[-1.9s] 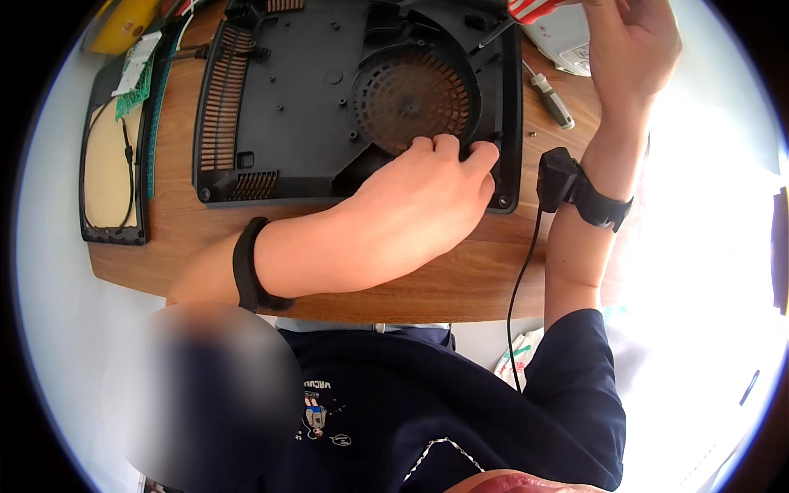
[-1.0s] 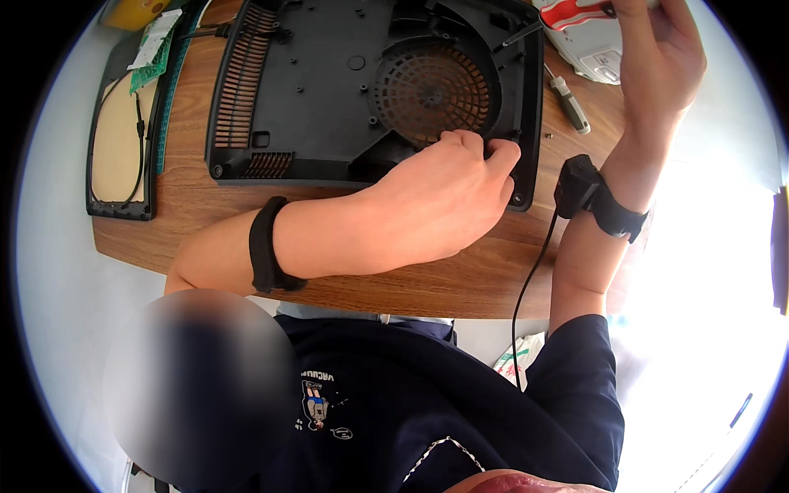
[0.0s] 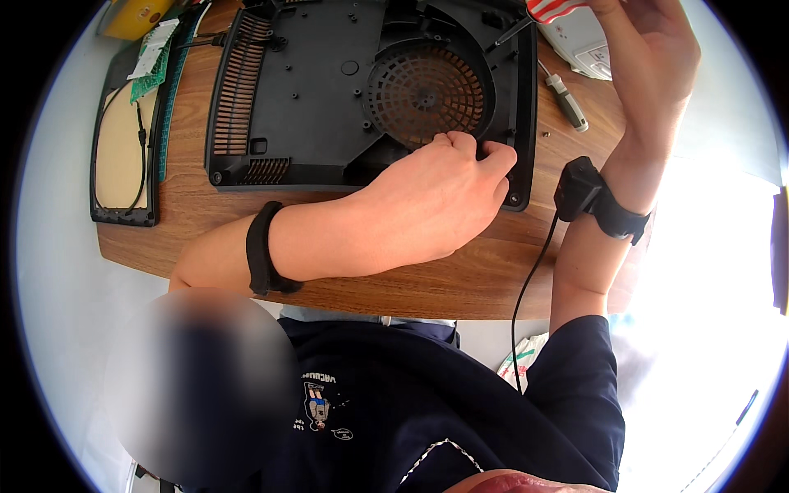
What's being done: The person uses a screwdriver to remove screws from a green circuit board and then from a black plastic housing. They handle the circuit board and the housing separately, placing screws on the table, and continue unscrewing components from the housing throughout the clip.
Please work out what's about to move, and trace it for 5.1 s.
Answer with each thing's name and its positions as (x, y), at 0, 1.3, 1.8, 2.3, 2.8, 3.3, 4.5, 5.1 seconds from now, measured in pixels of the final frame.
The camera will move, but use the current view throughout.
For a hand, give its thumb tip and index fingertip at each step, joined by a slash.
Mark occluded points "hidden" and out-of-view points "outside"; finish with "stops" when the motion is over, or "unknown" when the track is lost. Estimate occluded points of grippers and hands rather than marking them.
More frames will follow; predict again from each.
stars-and-stripes handled screwdriver: (542, 10) (542, 15) (542, 16) (542, 15) (543, 10) (546, 10) (620, 22) (573, 7)
left hand: (442, 195)/(458, 175) (441, 194)/(459, 176) (441, 195)/(459, 176) (442, 195)/(459, 178) (442, 194)/(459, 175) (445, 193)/(460, 175) (452, 202)/(479, 167) (449, 203)/(474, 167)

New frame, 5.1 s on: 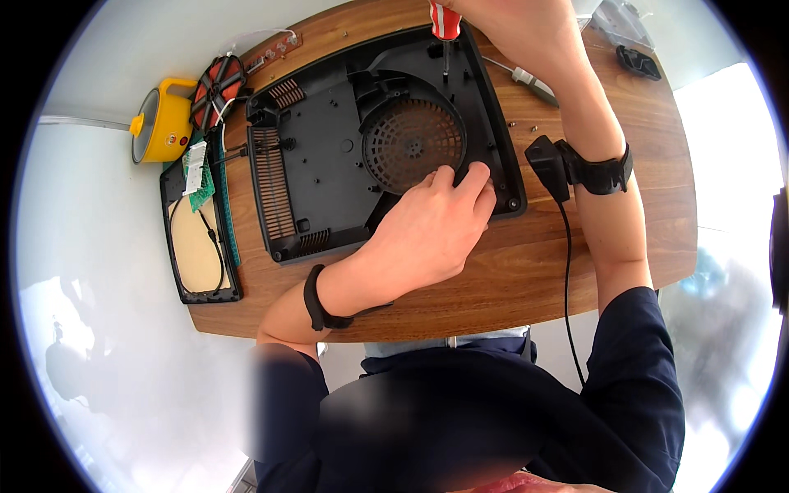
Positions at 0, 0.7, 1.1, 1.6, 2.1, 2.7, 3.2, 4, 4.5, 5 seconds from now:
stars-and-stripes handled screwdriver: (445, 22) (451, 30) (444, 34) (444, 25) (429, 34) (434, 32) (434, 27) (435, 29) (438, 29) (425, 38)

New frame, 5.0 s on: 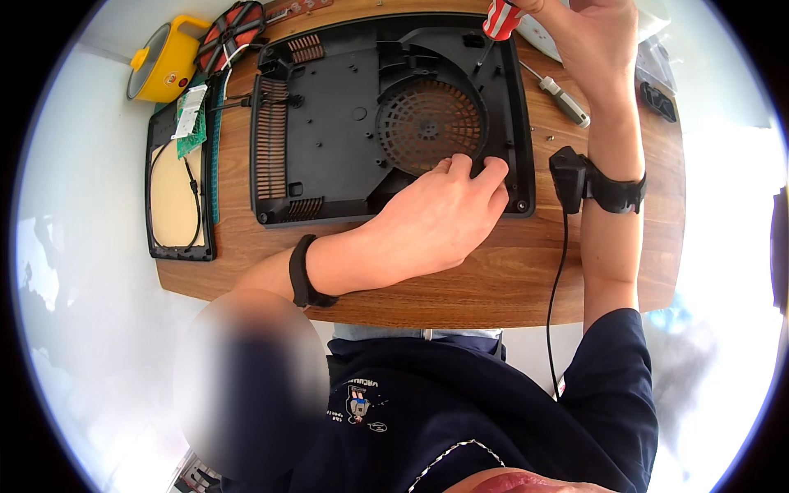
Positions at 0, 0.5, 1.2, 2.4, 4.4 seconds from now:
left hand: (458, 214)/(479, 185) (458, 214)/(479, 187) (460, 213)/(477, 189) (433, 82)/(439, 62) (472, 37)/(469, 38)

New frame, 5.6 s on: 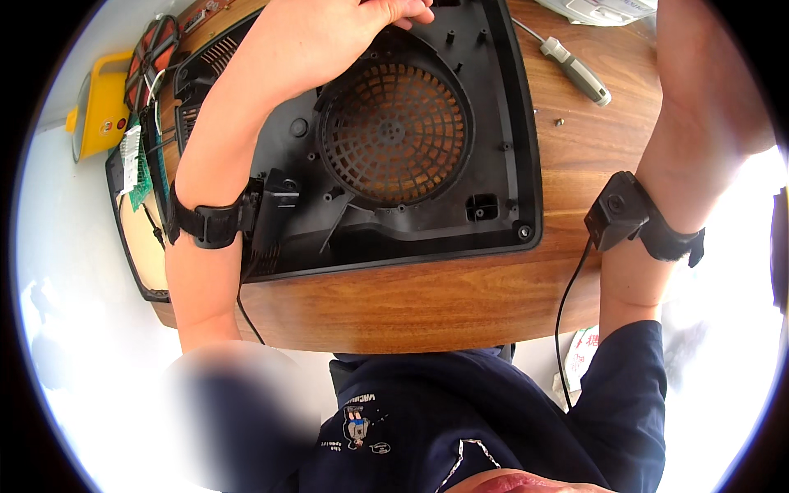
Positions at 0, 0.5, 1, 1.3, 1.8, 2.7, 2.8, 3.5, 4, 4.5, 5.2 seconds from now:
stars-and-stripes handled screwdriver: hidden hidden hidden hidden hidden (633, 201) (588, 131) (588, 142) (594, 198) (577, 172) (575, 149)
left hand: outside/(418, 4) (466, 5)/(452, 1) (472, 2)/(460, 0) outside outside/(460, 1) (480, 124)/(481, 123) (479, 124)/(479, 125) (479, 125)/(479, 123) (469, 123)/(474, 116) (577, 221)/outside (565, 162)/(602, 60)

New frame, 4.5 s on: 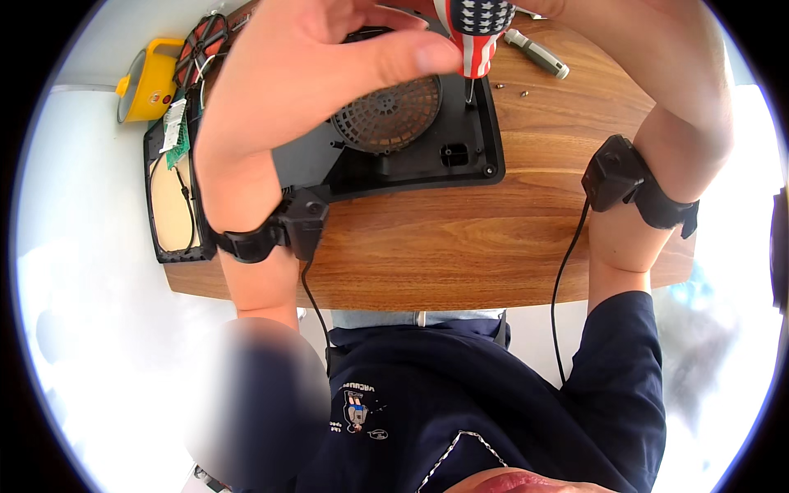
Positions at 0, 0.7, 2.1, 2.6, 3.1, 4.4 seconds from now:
stars-and-stripes handled screwdriver: (476, 43) (485, 45) (479, 48) (497, 49) (496, 54) (508, 56)
left hand: (471, 53)/outside (484, 56)/(508, 6) (516, 89)/(527, 27) (502, 78)/(524, 49) (511, 79)/(517, 26) (518, 89)/(521, 36)
right hand: outside (449, 50)/outside (357, 98)/(365, 16) (381, 65)/outside unknown

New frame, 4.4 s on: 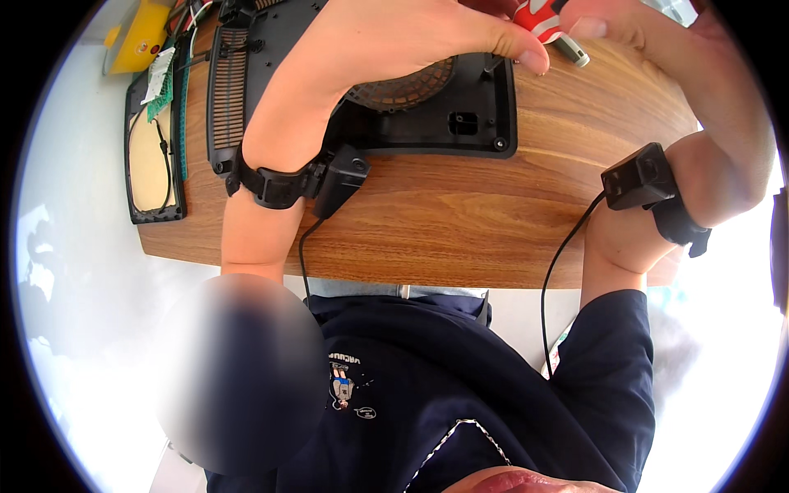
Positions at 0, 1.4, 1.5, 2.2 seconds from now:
left hand: (548, 54)/(556, 3) (539, 55)/(563, 14) (542, 62)/(564, 13) (511, 20)/(538, 8)

